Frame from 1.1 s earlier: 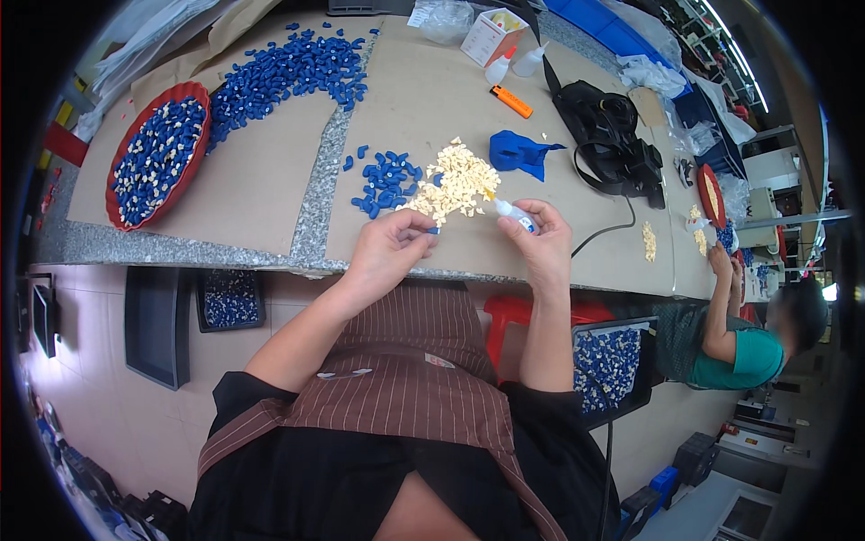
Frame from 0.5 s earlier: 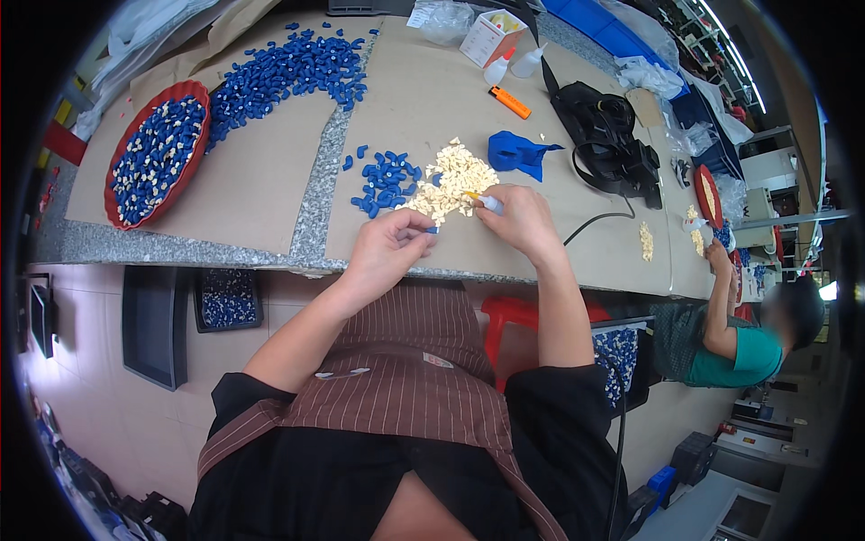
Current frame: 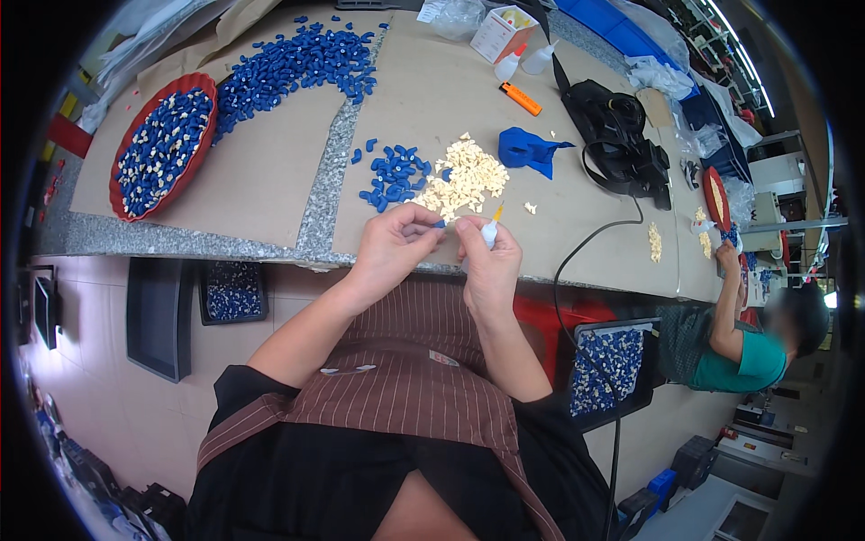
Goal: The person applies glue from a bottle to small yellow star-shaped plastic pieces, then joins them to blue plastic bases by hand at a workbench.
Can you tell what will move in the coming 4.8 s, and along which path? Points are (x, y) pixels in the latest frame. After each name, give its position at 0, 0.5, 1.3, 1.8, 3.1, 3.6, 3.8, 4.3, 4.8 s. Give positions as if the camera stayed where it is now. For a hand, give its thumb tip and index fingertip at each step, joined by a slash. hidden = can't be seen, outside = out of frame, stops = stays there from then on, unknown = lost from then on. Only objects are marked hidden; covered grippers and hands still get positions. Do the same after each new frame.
white glue bottle with yellow nozzle: (489, 231) (477, 233) (479, 240) (484, 231) (499, 225) (496, 223) (495, 224) (503, 221) (511, 210)
small blue plastic base: (439, 225) (439, 228) (385, 219) (347, 213) (407, 221) (407, 221) (407, 221) (406, 220) (416, 228)
left hand: (439, 234)/(440, 225) (432, 236)/(437, 229) (431, 245)/(443, 235) (359, 203)/(371, 182) (434, 221)/(435, 210) (434, 223)/(435, 210) (433, 222)/(435, 211) (434, 223)/(436, 210) (438, 229)/(441, 217)
right hand: (464, 225)/(464, 222) (456, 229)/(454, 232) (456, 240)/(455, 247) (496, 222)/(482, 206) (507, 222)/(505, 216) (505, 221)/(501, 217) (502, 221)/(500, 217) (511, 217)/(513, 214) (497, 214)/(507, 205)

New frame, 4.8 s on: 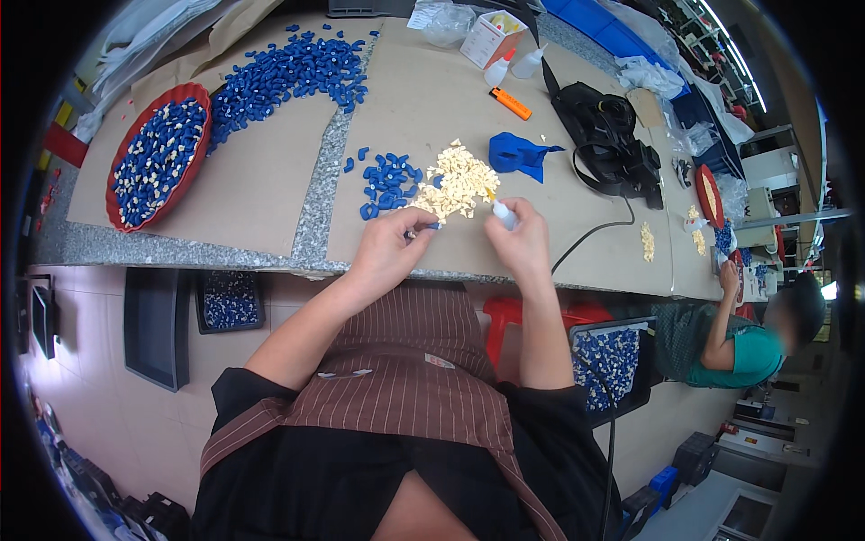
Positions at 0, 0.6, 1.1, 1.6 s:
white glue bottle with yellow nozzle: (504, 214) (485, 228) (478, 228) (476, 228)
right hand: (490, 218)/(500, 208) (461, 228)/(458, 226) (454, 230)/(453, 231) (452, 229)/(452, 231)

